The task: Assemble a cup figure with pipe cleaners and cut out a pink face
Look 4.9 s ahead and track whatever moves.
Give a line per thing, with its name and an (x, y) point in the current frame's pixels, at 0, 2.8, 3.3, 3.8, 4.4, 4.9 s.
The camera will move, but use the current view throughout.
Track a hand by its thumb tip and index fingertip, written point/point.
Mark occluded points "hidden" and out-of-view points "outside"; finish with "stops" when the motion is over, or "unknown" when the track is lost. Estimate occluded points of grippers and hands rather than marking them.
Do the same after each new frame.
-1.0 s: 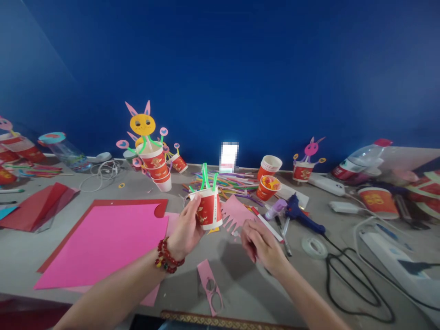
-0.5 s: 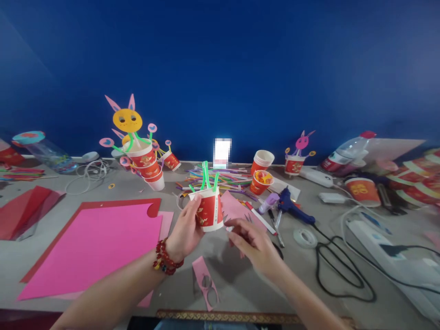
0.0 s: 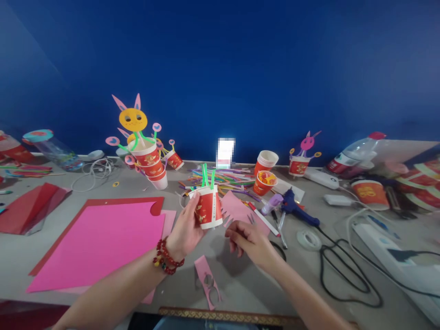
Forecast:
red paper cup with green stems: (208, 207) (191, 200) (192, 214) (207, 216) (211, 222) (210, 224)
left hand: (199, 191)/(215, 193) (179, 186)/(195, 185) (182, 202)/(191, 195) (211, 224)/(204, 203) (213, 238)/(204, 203) (209, 239)/(205, 206)

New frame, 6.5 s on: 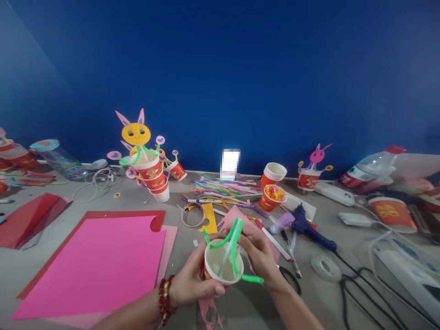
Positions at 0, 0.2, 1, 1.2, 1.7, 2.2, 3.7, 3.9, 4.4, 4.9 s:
red paper cup with green stems: (223, 263) (214, 256) (215, 246) (219, 240) (216, 251) (225, 256) (227, 243) (226, 242) (226, 240) (218, 224)
left hand: (221, 297)/(225, 240) (218, 275)/(218, 233) (217, 262)/(206, 221) (212, 256)/(202, 222) (196, 244)/(209, 229) (204, 255)/(213, 248) (209, 259)/(215, 257) (210, 258)/(216, 257) (210, 254)/(215, 252) (202, 236)/(203, 235)
right hand: (235, 234)/(227, 232) (237, 229)/(232, 231) (218, 257)/(219, 225) (221, 252)/(223, 223) (225, 265)/(222, 230) (240, 257)/(227, 215) (230, 265)/(231, 219) (229, 266)/(230, 218) (228, 262)/(229, 217) (228, 240)/(229, 218)

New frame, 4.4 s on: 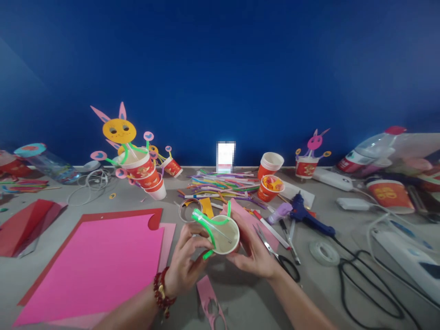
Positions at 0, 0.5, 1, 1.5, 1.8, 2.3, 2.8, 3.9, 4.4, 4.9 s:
red paper cup with green stems: (223, 235) (214, 220) (206, 211) (204, 210) (209, 215) stops
small pink paper scrap with round cutouts: (211, 301) (211, 301) (210, 306) (220, 256) (261, 259) (254, 257) stops
left hand: (207, 250)/(212, 248) (199, 233)/(200, 231) (192, 225)/(192, 225) (188, 225)/(188, 224) (193, 230)/(194, 229) stops
right hand: (226, 256)/(225, 211) (225, 235)/(226, 212) (210, 289)/(206, 277) (233, 240)/(226, 237) (247, 224)/(243, 223) (246, 239)/(242, 242) (239, 238)/(241, 242) (259, 278)/(235, 253) (250, 263)/(238, 254) (248, 279)/(234, 264)

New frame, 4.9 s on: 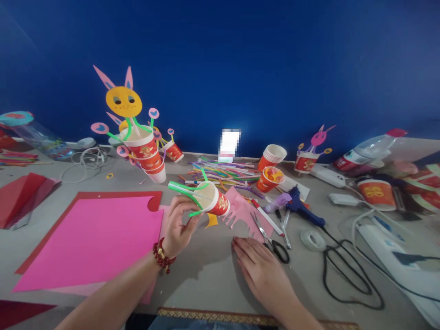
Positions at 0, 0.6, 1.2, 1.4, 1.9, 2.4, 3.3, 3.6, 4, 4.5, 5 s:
red paper cup with green stems: (213, 200) (214, 200) (214, 200) (215, 200) (215, 202) (225, 214) (229, 221) (227, 225) (224, 227) stops
left hand: (198, 211)/(198, 210) (198, 212)/(199, 211) (199, 214)/(200, 212) (199, 214)/(200, 212) (200, 215)/(201, 213) (210, 228)/(212, 227) (212, 230)/(216, 228) (209, 228)/(212, 218) (205, 223)/(209, 213) (201, 221)/(206, 211) (202, 220)/(206, 217)
right hand: (244, 258)/(231, 245) (242, 289)/(234, 259) (284, 312)/(272, 285) (305, 312)/(301, 281) (300, 301)/(297, 268) (244, 235)/(245, 212) (222, 237)/(224, 208) (225, 238)/(227, 207) (220, 242)/(222, 211) (223, 240)/(219, 213) (225, 239)/(220, 214)

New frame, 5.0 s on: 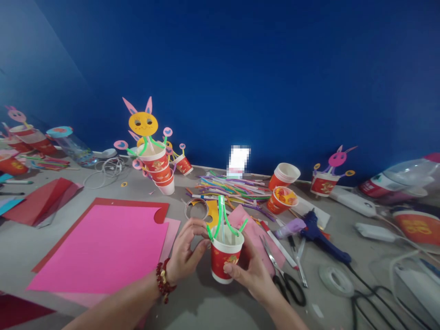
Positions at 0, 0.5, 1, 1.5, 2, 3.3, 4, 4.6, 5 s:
red paper cup with green stems: (226, 254) (226, 252) (229, 242) (225, 250) (232, 246) (233, 236) (233, 242) stops
left hand: (204, 239)/(209, 237) (200, 238)/(205, 240) (206, 236)/(208, 237) (204, 238)/(205, 240) (206, 235)/(204, 250) unknown
right hand: (227, 265)/(224, 236) (224, 263)/(226, 233) (221, 257)/(231, 232) (222, 259)/(227, 233) (232, 253)/(233, 230) (229, 249)/(237, 225) (224, 260)/(231, 229) stops

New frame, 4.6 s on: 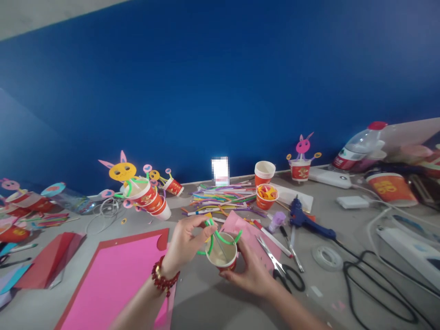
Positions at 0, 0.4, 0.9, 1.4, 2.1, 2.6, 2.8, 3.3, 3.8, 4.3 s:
red paper cup with green stems: (223, 253) (222, 254) (222, 256) (225, 252) (179, 232) (172, 226) stops
bright pink paper sheet: (118, 282) (118, 282) (118, 282) (118, 282) (118, 282) (118, 282) (118, 282) (107, 296) (100, 305) outside
left hand: (215, 225)/(215, 229) (216, 226)/(217, 230) (214, 227)/(214, 231) (196, 252)/(200, 210) (178, 243)/(173, 225) (160, 247)/(159, 233) (157, 261)/(160, 250) (172, 252)/(165, 256) (161, 248)/(156, 260) (167, 249)/(162, 268)
right hand: (222, 272)/(222, 239) (222, 273)/(223, 238) (222, 274)/(222, 239) (222, 272)/(224, 237) (209, 298)/(206, 283) (212, 291)/(210, 294) (212, 288)/(209, 293) (213, 287)/(209, 293) (214, 288)/(210, 294) (219, 265)/(217, 272)

